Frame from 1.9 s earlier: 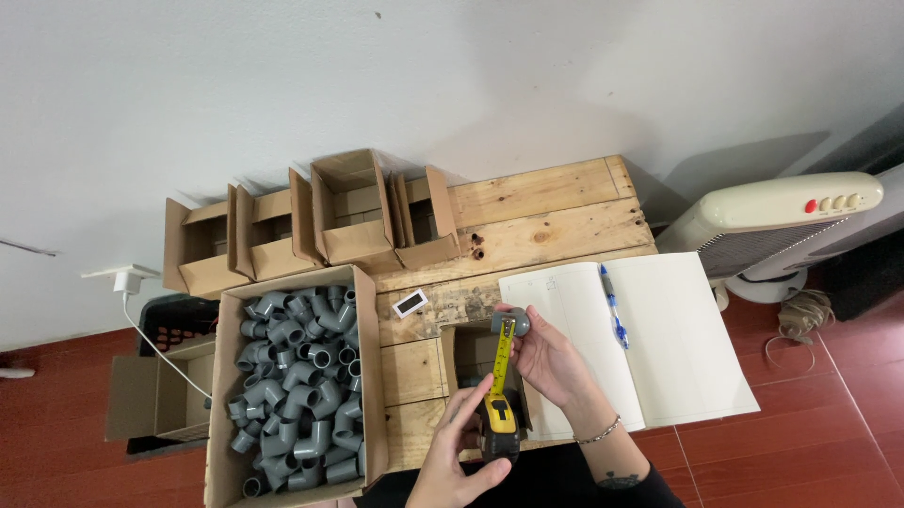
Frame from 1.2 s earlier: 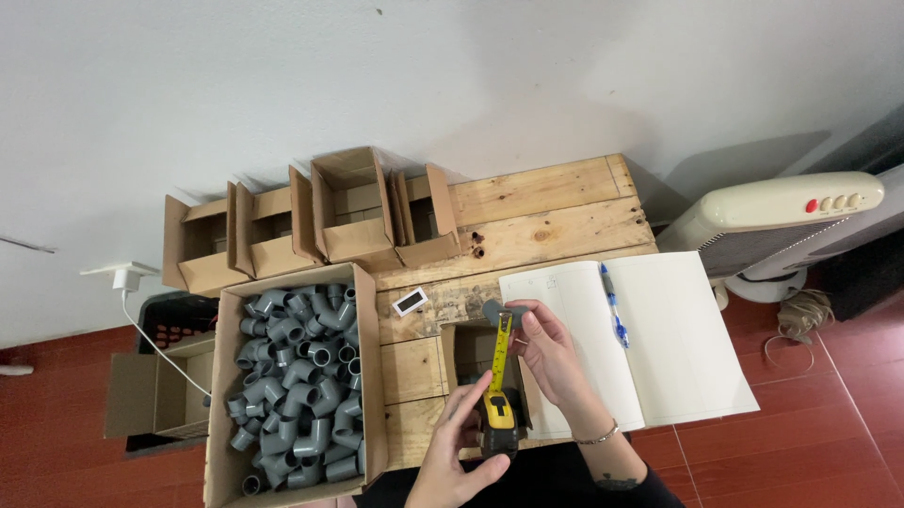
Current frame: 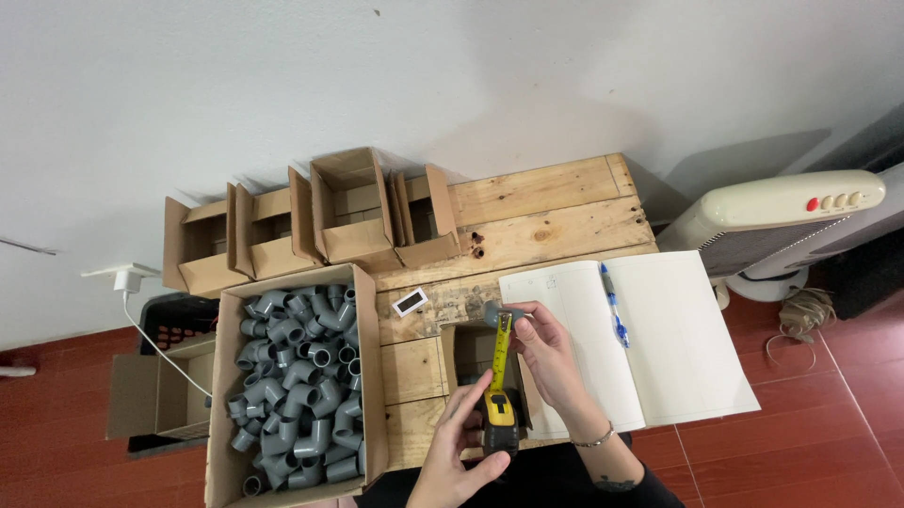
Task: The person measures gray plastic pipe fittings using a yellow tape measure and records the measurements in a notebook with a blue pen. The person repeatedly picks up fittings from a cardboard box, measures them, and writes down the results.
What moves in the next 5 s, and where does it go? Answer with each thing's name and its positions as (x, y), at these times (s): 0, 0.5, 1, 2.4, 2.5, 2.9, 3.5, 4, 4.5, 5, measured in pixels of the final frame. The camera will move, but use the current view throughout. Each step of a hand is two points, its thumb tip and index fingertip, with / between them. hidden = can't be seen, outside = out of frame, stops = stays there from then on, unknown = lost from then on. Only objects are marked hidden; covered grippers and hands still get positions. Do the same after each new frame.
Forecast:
yellow and black tape measure: (500, 421) (500, 420) (500, 420) (411, 389) stops
gray plastic elbow fitting: (503, 315) (503, 315) (502, 316) (476, 381) (478, 381) (482, 381) (487, 383) stops
left hand: (509, 451)/(492, 373) (509, 450)/(492, 373) (508, 450)/(491, 373) (433, 386)/(428, 358) (443, 389)/(441, 362) (450, 391)/(451, 371) (459, 410)/(454, 399) (454, 394)/(448, 387) (455, 397)/(456, 378) (470, 403)/(456, 375)
right hand: (519, 321)/(506, 316) (520, 320)/(507, 317) (519, 320)/(506, 318) (486, 386)/(487, 380) (497, 376)/(492, 385) (500, 377)/(493, 385) (493, 386)/(488, 383) (489, 384)/(491, 378) (493, 372)/(463, 364) (531, 317)/(522, 303)

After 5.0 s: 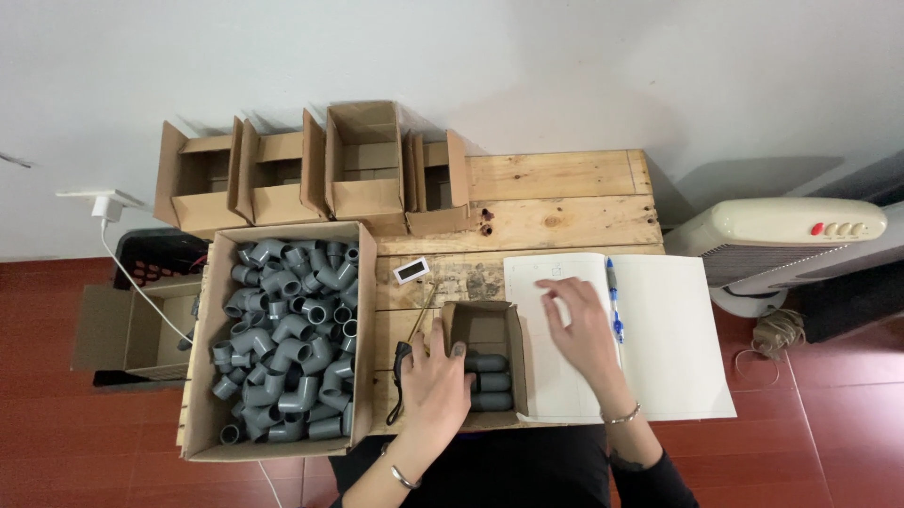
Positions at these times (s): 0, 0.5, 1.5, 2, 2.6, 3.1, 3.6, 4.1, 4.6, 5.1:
gray plastic elbow fitting: (315, 354) (315, 354) (315, 354) (315, 354) (315, 354) (315, 354) (315, 354) (309, 330) (480, 342) (519, 311)
blue pen: (614, 299) (622, 292) (588, 274) (593, 276) (617, 300) stops
left hand: (469, 377)/(458, 347) (464, 360)/(454, 327) (471, 359)/(459, 324) (472, 360)/(461, 324) (476, 361)/(464, 324) (442, 355)/(432, 319) (299, 370)/(297, 342) (309, 342)/(305, 323) (452, 359)/(485, 329) (441, 377)/(427, 340)
right hand: (545, 300)/(537, 284) (623, 293)/(613, 252) (565, 268)/(563, 270) (571, 271)/(568, 273) (639, 302)/(611, 272) (570, 303)/(553, 294) (557, 308)/(540, 301) (567, 309)/(552, 299) (487, 355)/(470, 321) (499, 326)/(501, 296)

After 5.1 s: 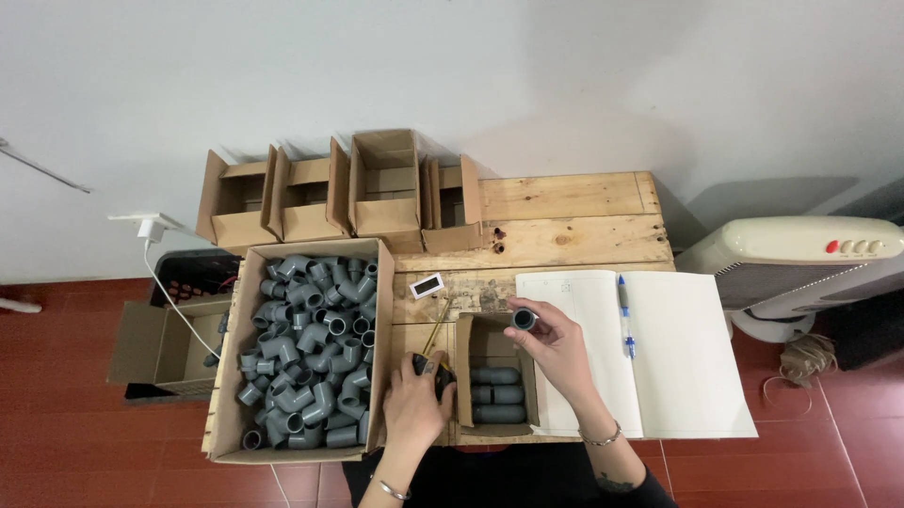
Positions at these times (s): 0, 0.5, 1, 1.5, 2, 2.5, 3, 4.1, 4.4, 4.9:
yellow and black tape measure: (431, 374) (434, 365) (497, 396) (499, 393) (500, 394) (500, 394) (502, 399) stops
left hand: (452, 385)/(440, 350) (456, 381)/(436, 341) (508, 424)/(498, 352) (512, 421)/(498, 350) (512, 423)/(500, 350) (513, 423)/(501, 350) (513, 430)/(502, 352) stops
right hand: (507, 331)/(509, 303) (523, 319)/(516, 292) (524, 320)/(521, 284) (521, 320)/(521, 285) (523, 319)/(522, 287) (523, 321)/(523, 287) (523, 319)/(518, 293) (529, 313)/(517, 295) stops

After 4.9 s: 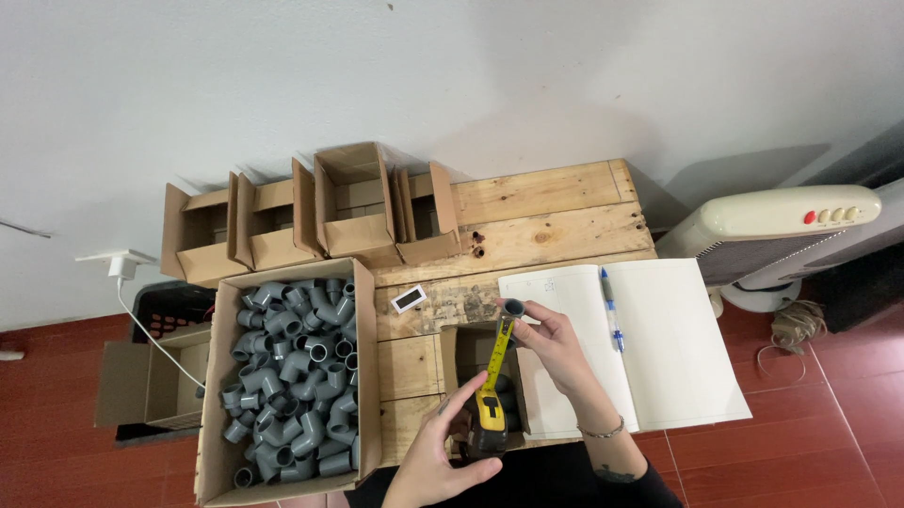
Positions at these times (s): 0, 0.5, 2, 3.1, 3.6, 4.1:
gray plastic elbow fitting: (513, 312) (519, 313) (518, 315) (492, 324) stops

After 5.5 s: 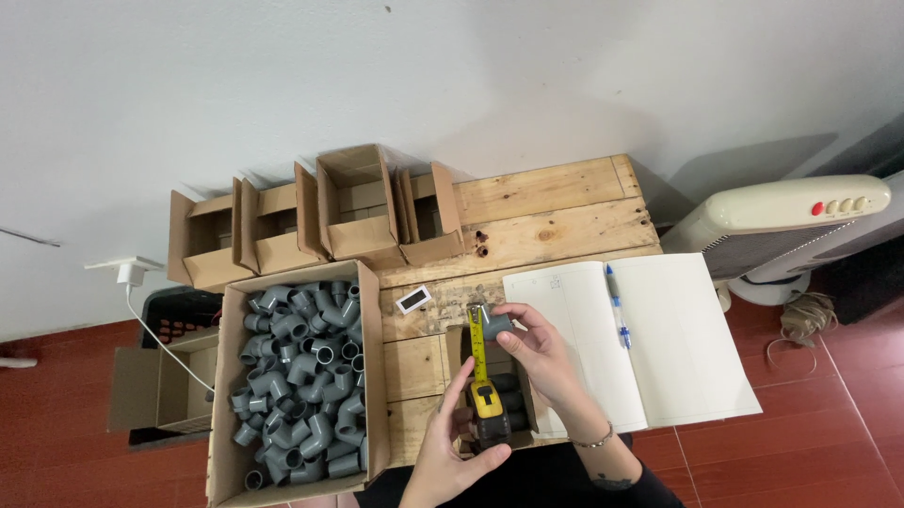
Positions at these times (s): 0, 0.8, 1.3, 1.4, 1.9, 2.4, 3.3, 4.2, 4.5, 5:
left hand: (510, 443)/(472, 358) (513, 444)/(474, 356) (513, 445)/(474, 357) (514, 445)/(475, 357) (511, 447)/(473, 360) (511, 457)/(486, 367) stops
right hand: (498, 336)/(494, 315) (497, 335)/(498, 315) (497, 336)/(497, 315) (497, 336)/(497, 315) (501, 334)/(498, 314) (522, 315)/(498, 311) (525, 313)/(498, 311) (524, 315)/(509, 319) (516, 321)/(505, 319) (512, 325)/(502, 321)

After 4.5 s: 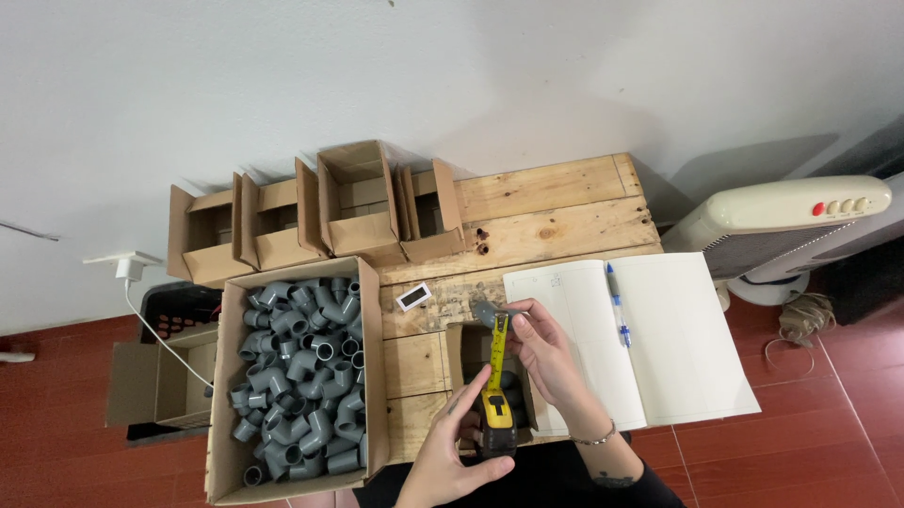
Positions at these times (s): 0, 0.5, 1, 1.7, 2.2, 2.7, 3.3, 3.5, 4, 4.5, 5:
yellow and black tape measure: (497, 422) (497, 423) (497, 423) (429, 394) (421, 394) (415, 399) (396, 420) stops
gray plastic elbow fitting: (492, 315) (490, 314) (490, 314) (488, 321) (480, 353) (477, 361) (461, 385) stops
left hand: (515, 455)/(490, 366) (515, 457)/(490, 366) (515, 455)/(490, 365) (453, 411)/(416, 353) (445, 409)/(413, 370) (432, 411)/(417, 380) outside outside outside outside outside
right hand: (517, 318)/(507, 317) (513, 323)/(504, 318) (513, 323)/(504, 318) (497, 341)/(495, 324) (487, 359)/(476, 343) (472, 367)/(469, 354) (466, 368)/(461, 349) (468, 360)/(459, 347) stops

